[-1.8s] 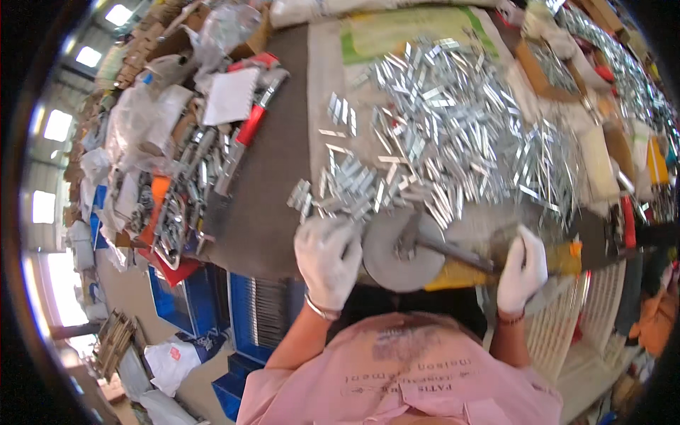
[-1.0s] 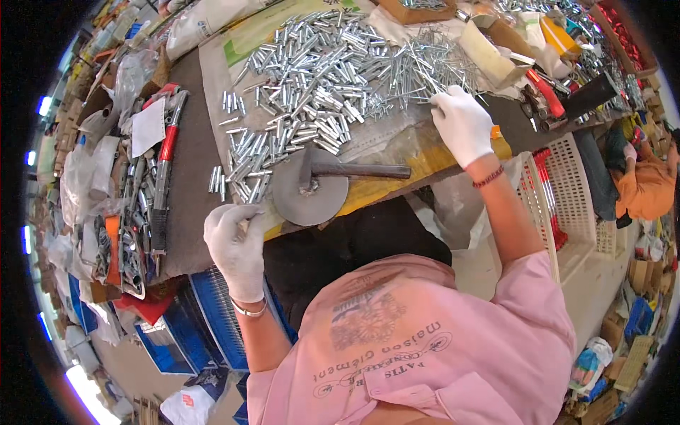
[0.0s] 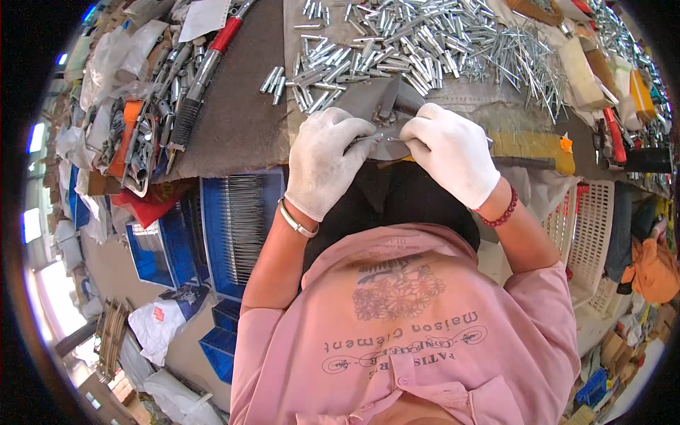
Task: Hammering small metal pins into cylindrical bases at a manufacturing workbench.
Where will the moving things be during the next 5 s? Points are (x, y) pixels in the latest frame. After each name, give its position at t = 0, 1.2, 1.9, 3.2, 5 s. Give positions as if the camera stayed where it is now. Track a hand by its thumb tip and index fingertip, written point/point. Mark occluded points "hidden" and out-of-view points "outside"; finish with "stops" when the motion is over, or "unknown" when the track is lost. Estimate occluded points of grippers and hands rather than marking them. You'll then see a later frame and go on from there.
small hammer with dark handle: (407, 105) (407, 105) (407, 105) (418, 122) (418, 112)
silver cylindrical base: (370, 138) (372, 143) (377, 143) (373, 139) (241, 189)
long thin metal pin: (395, 139) (403, 138) (402, 139) (401, 135) (267, 195)
left hand: (370, 145)/(367, 134) (365, 150)/(369, 141) (367, 153)/(371, 145) (362, 148)/(366, 140) (248, 190)/(237, 187)
right hand: (413, 138)/(414, 139) (481, 86)/(481, 83) (422, 125)/(424, 120) (442, 148)/(418, 123) (445, 133)/(431, 116)

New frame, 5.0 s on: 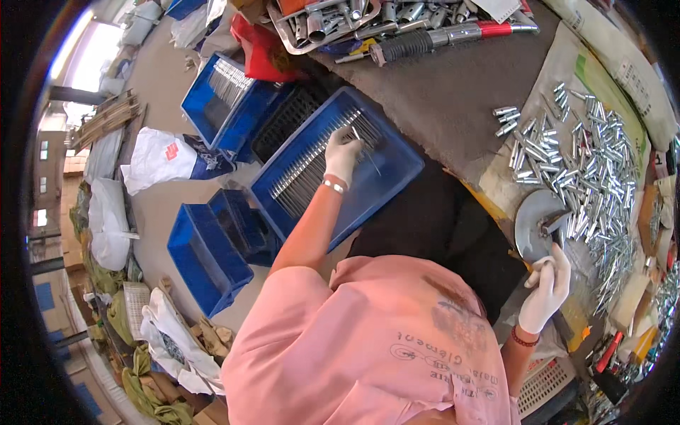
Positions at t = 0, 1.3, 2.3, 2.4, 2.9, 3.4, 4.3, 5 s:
silver cylindrical base: (507, 129) (519, 116) (492, 146) (488, 149) (519, 212) (520, 222) (517, 225) (521, 228)
long thin metal pin: hidden hidden hidden hidden (597, 254) (583, 264) (544, 258) (524, 242)
left hand: (362, 141)/(351, 128) (511, 126)/(513, 116) (491, 151)/(486, 143) (490, 148)/(482, 139) (506, 207)/(513, 199) (506, 222)/(515, 217) (503, 227)/(513, 220) (510, 226)/(515, 221)
right hand: (548, 264)/(551, 245) (539, 257)/(538, 243) (537, 260)/(536, 245) (532, 265)/(531, 252) (594, 267)/(597, 266) (585, 279)/(589, 264) (541, 259)/(546, 255) (532, 253)/(532, 251)

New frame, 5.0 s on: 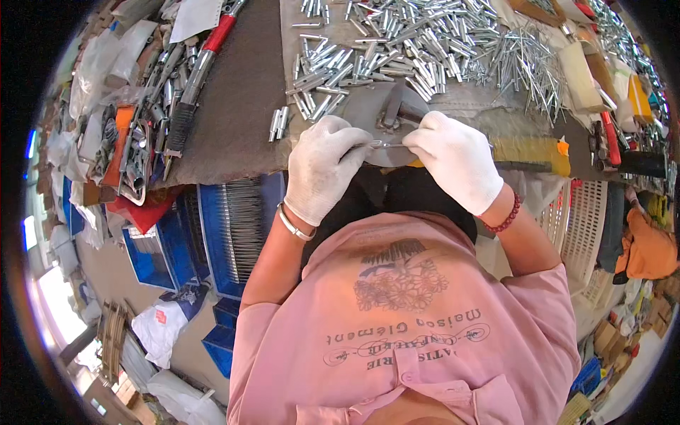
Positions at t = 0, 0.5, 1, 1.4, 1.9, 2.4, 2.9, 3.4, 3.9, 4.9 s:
small hammer with dark handle: (411, 113) (411, 113) (411, 113) (411, 113) (411, 113) (411, 113) (430, 122) (421, 127) (415, 124) (417, 115)
silver cylindrical base: (371, 145) (374, 144) (368, 148) (369, 149) (375, 146) (375, 146) (376, 145) (374, 145) (374, 147) (341, 149)
long thin metal pin: (397, 146) (392, 145) (406, 145) (406, 146) (398, 144) (404, 143) (410, 142) (407, 141) (405, 143) (369, 194)
left hand: (366, 150)/(365, 142) (366, 152)/(368, 143) (363, 153)/(364, 145) (363, 155)/(363, 147) (364, 154)/(367, 146) (368, 151)/(368, 146) (370, 151)/(366, 146) (368, 153)/(367, 145) (368, 153)/(367, 145) (349, 174)/(329, 142)
right hand: (417, 146)/(414, 145) (408, 145)/(406, 145) (491, 93)/(491, 88) (485, 92)/(485, 89) (404, 135)/(402, 132) (393, 144)/(392, 142) (442, 137)/(433, 108) (433, 147)/(421, 116) (432, 143)/(415, 113) (391, 203)/(376, 172)

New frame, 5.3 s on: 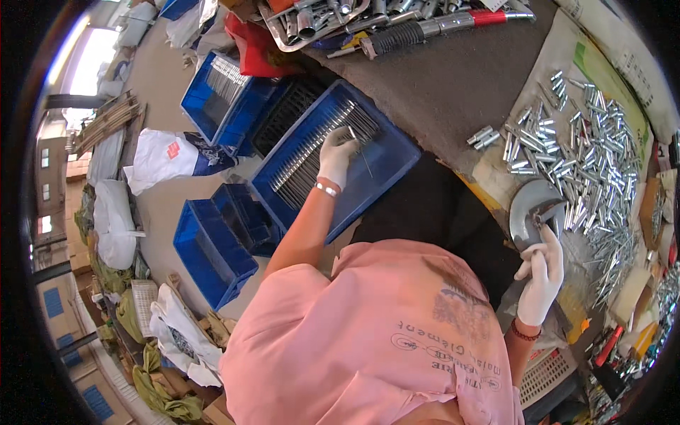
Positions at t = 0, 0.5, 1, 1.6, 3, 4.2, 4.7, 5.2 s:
silver cylindrical base: (352, 133) (340, 106) hidden hidden hidden hidden hidden hidden
silver cylindrical base: (479, 136) (479, 136) (479, 136) (469, 135) (523, 220) (516, 222) (516, 220) (523, 226)
long thin metal pin: hidden hidden hidden hidden (524, 229) (524, 233) (522, 230) (538, 246)
left hand: (356, 139)/(347, 126) (350, 111)/(339, 105) (442, 123)/(453, 95) (457, 135)/(462, 124) (508, 214)/(514, 210) (496, 217)/(504, 215) (503, 219)/(510, 215) (513, 223)/(513, 221)
right hand: (538, 254)/(541, 227) (538, 255)/(541, 231) (525, 257)/(527, 233) (587, 258)/(599, 257) (532, 242)/(532, 240) (584, 245)/(589, 246) (524, 231)/(529, 231) (538, 242)/(543, 228)

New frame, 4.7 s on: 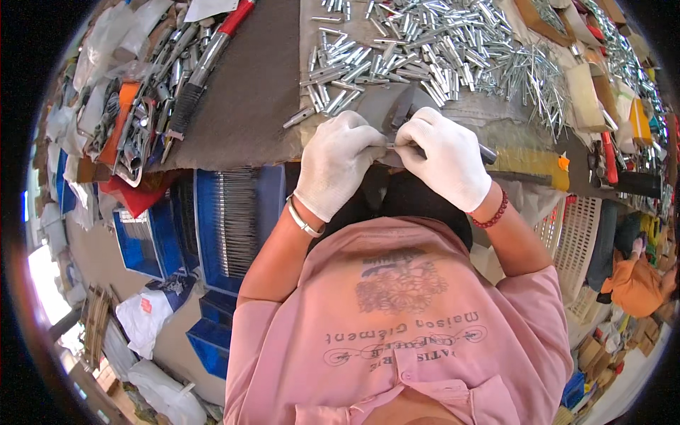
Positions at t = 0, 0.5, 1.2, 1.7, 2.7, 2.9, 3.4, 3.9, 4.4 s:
small hammer with dark handle: (406, 109) (406, 109) (431, 150) (435, 120) stops
silver cylindrical base: (382, 146) (400, 143) (387, 146) (384, 151) (266, 168) (234, 181) hidden hidden hidden
silver cylindrical base: (299, 118) (299, 118) (299, 118) (299, 118) (299, 118) (299, 118) (299, 118) (303, 116) (338, 128)
long thin metal pin: (404, 147) (432, 146) (432, 143) (415, 155) (300, 195) (260, 188) hidden hidden hidden
left hand: (379, 154)/(379, 146) (392, 148)/(389, 147) (384, 149)/(378, 144) (378, 157)/(377, 150) (282, 181)/(265, 165) (241, 181)/(230, 177) (226, 180)/(219, 181) (297, 124)/(290, 119) (333, 134)/(333, 126)
right hand: (406, 146)/(406, 143) (428, 143)/(417, 128) (453, 173)/(429, 150) (431, 164)/(439, 157) (440, 161)/(427, 133) (448, 150)/(434, 129) (444, 156)/(429, 138) (425, 175)/(414, 162) (507, 95)/(516, 84)

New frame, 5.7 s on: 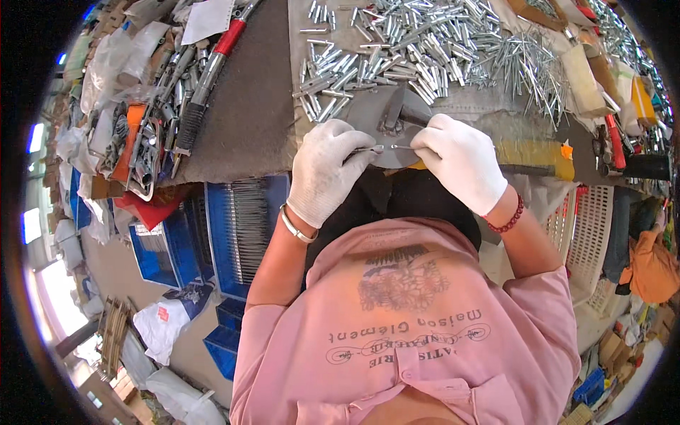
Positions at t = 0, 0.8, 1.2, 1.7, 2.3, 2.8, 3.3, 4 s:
small hammer with dark handle: (415, 116) (415, 116) (415, 116) (415, 116) (415, 116) (415, 116) (415, 116) (427, 124)
silver cylindrical base: (370, 149) (374, 157) (374, 149) (379, 160) hidden hidden hidden (377, 157)
long thin metal pin: (404, 147) (387, 155) (401, 150) hidden hidden hidden hidden (413, 153)
right hand: (422, 149)/(421, 148) (410, 155)/(407, 151) (503, 89)/(503, 88) (490, 101)/(491, 103) (387, 156)/(392, 155) (389, 154)/(396, 155) (395, 164)/(398, 163) (443, 139)/(433, 115)

